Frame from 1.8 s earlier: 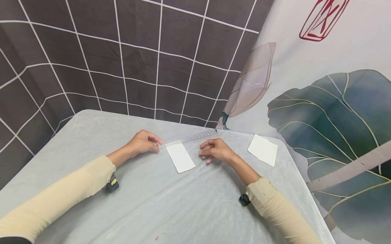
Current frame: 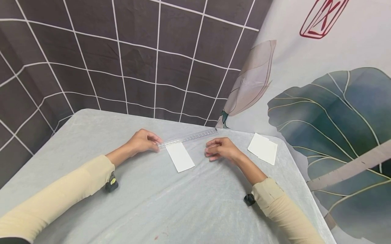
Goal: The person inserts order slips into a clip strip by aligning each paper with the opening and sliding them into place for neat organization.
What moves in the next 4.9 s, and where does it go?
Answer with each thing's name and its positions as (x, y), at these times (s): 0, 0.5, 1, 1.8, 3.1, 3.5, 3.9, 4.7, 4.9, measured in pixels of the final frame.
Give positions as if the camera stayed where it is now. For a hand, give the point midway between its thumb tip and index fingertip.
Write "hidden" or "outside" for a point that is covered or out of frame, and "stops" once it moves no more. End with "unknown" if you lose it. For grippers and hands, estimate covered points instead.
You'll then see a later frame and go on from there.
right hand: (209, 148) (211, 148) (214, 148) (216, 147) (222, 147) (224, 147) (226, 147) stops

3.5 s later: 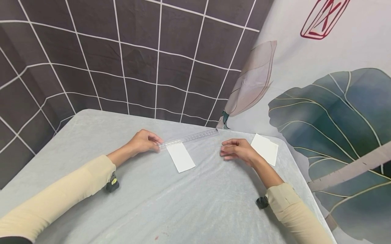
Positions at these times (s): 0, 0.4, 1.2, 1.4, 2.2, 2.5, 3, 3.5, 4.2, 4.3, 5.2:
right hand: (225, 148) (226, 147) (229, 147) (229, 147) (229, 148) (230, 148) (232, 148) (236, 148) (242, 148) (243, 148) (249, 148)

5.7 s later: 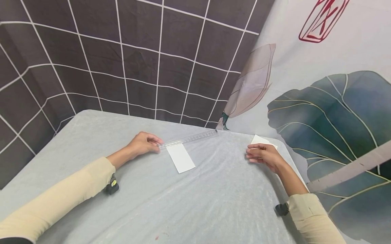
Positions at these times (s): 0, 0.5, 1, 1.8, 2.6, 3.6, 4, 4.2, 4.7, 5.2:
right hand: (251, 149) (252, 150) (253, 150) (258, 149) (260, 149) (267, 150) (268, 150) (268, 150) (270, 150) (271, 151)

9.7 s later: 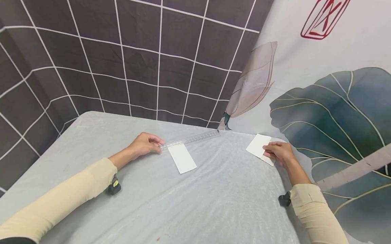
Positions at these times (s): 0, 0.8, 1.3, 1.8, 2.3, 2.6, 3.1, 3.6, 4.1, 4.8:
white paper order slip: (258, 146) (259, 146) (259, 145) (260, 144) (256, 143) (256, 143) (254, 143) (253, 144) (252, 144) (249, 144)
right hand: (270, 147) (271, 146) (271, 146) (271, 145) (268, 144) (267, 143) (265, 143) (264, 142) (263, 143) (260, 142)

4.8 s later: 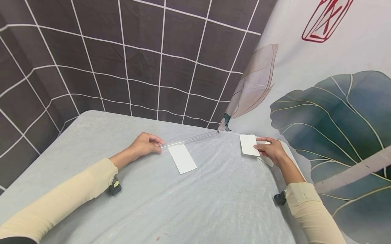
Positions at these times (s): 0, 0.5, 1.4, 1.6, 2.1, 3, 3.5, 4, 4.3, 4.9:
white paper order slip: (249, 145) (247, 144) (246, 144) (245, 144) (243, 143) (238, 142) (236, 143) (235, 143) (234, 142) (232, 142)
right hand: (259, 143) (258, 142) (255, 141) (254, 141) (252, 141) (247, 140) (245, 140) (243, 140) (242, 140) (240, 140)

